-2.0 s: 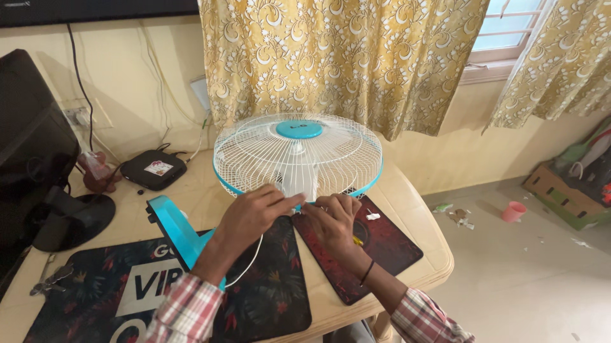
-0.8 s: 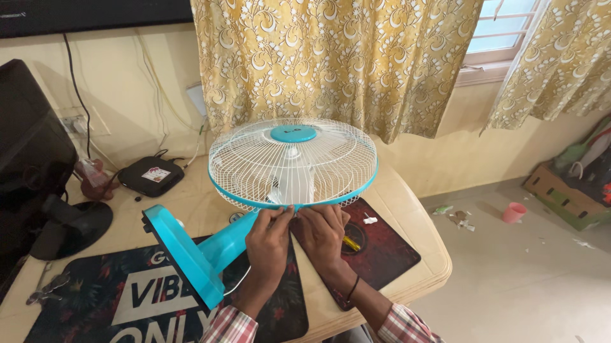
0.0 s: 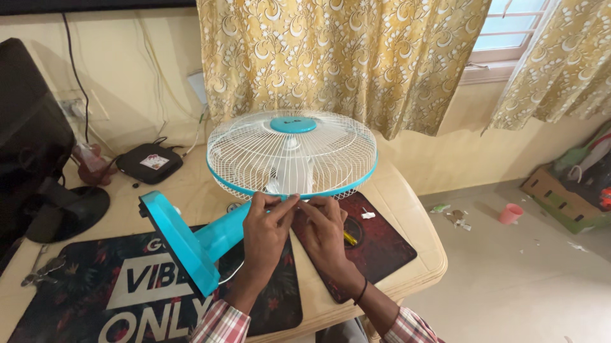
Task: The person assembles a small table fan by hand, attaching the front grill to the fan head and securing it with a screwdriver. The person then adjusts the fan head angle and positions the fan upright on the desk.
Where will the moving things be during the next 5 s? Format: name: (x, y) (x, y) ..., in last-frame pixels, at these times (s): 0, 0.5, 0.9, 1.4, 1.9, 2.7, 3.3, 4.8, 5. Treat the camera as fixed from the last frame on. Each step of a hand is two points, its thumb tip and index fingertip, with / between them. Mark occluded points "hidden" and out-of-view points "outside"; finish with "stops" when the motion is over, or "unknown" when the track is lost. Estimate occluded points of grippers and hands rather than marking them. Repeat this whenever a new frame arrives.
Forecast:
turquoise and white table fan: (282, 170) (285, 171) (286, 168) (290, 168) stops
yellow-handled screwdriver: (349, 238) (349, 238) (346, 234) (355, 230) (334, 209) (325, 202) stops
right hand: (307, 222)/(299, 202) (316, 227)/(310, 205) (349, 247)/(354, 234) (365, 237)/(365, 232) (350, 219)/(346, 206) (339, 209)/(335, 199) (337, 209)/(345, 199) (335, 203)/(341, 195) (335, 201)/(339, 199)

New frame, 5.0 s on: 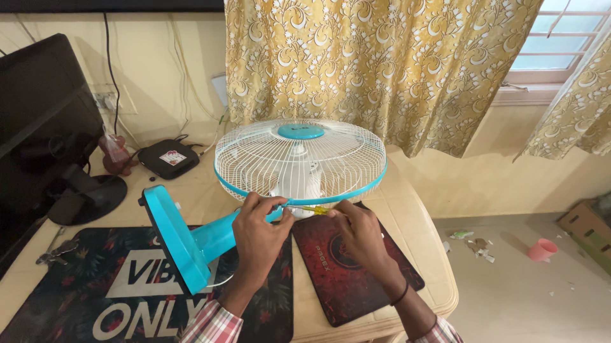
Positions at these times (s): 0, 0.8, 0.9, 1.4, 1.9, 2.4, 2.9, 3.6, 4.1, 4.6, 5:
right hand: (331, 212)/(336, 211) (334, 211)/(339, 207) (334, 210)/(338, 215) (334, 218)/(342, 209) (337, 208)/(344, 203) (337, 207)/(342, 205) (337, 211)/(336, 193) (332, 211)/(330, 203) (326, 211)/(328, 208) (326, 214)/(330, 201) (327, 211)/(329, 210)

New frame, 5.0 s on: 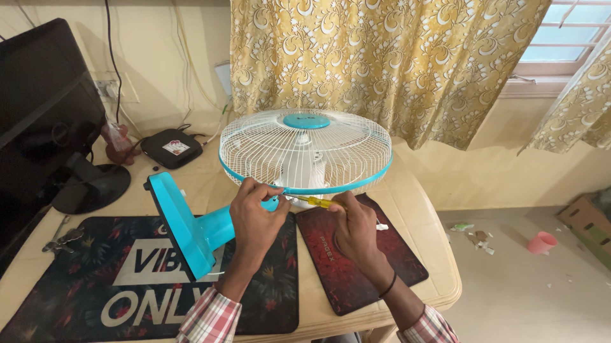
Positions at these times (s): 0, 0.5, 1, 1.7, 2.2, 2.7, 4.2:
right hand: (332, 201)/(334, 200) (334, 211)/(338, 203) (327, 218)/(331, 204) (331, 214)/(325, 189) (325, 212)/(324, 190) (330, 206)/(324, 194) (319, 207)/(312, 195)

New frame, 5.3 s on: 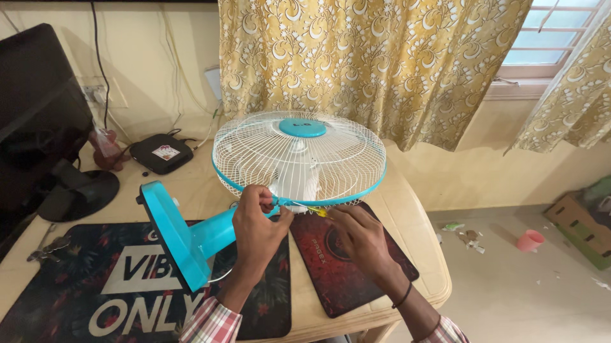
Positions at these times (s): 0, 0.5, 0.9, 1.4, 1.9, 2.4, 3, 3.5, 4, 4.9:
right hand: (335, 225)/(331, 212) (329, 225)/(324, 211) (326, 220)/(322, 210) (324, 216)/(327, 210) (326, 219)/(327, 208) (324, 225)/(322, 211) (322, 222)/(318, 205) (326, 224)/(325, 210) (319, 217)/(322, 209) (319, 226)/(326, 216)

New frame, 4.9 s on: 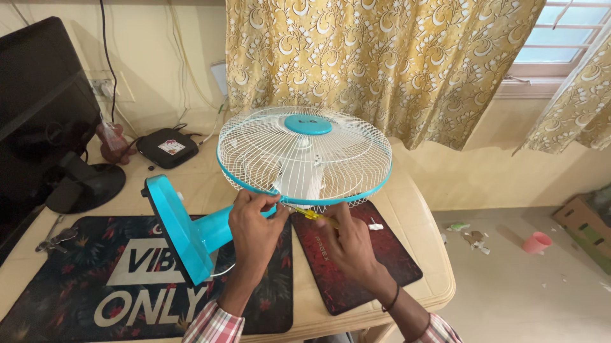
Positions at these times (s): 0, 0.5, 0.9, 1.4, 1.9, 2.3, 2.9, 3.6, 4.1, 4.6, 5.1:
left hand: (283, 205)/(277, 198) (282, 207)/(278, 197) (281, 205)/(276, 195) (281, 206)/(277, 197) (281, 206)/(275, 197) (282, 208)/(277, 198) (281, 208)/(275, 199) (280, 208)/(275, 198) (278, 206)/(273, 197) (281, 207)/(258, 177) (280, 207)/(261, 181)

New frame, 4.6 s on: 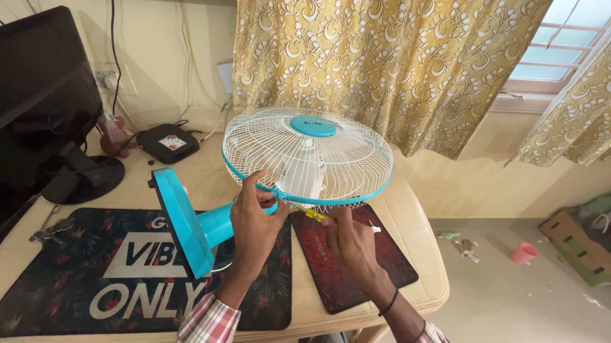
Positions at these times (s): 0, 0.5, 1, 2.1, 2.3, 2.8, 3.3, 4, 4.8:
left hand: (286, 202)/(264, 172) (284, 202)/(268, 176) (284, 202)/(267, 176) (282, 200)/(272, 178) (282, 199)/(272, 178) (282, 201)/(273, 178) (282, 203)/(271, 176) (285, 206)/(276, 180) (284, 204)/(282, 194)
right hand: (325, 220)/(331, 214) (322, 224)/(330, 214) (326, 217)/(329, 224) (332, 215)/(331, 205) (331, 215)/(329, 204) (328, 218)/(322, 203) (321, 224)/(331, 213) (324, 213)/(328, 219) (320, 213)/(323, 209)

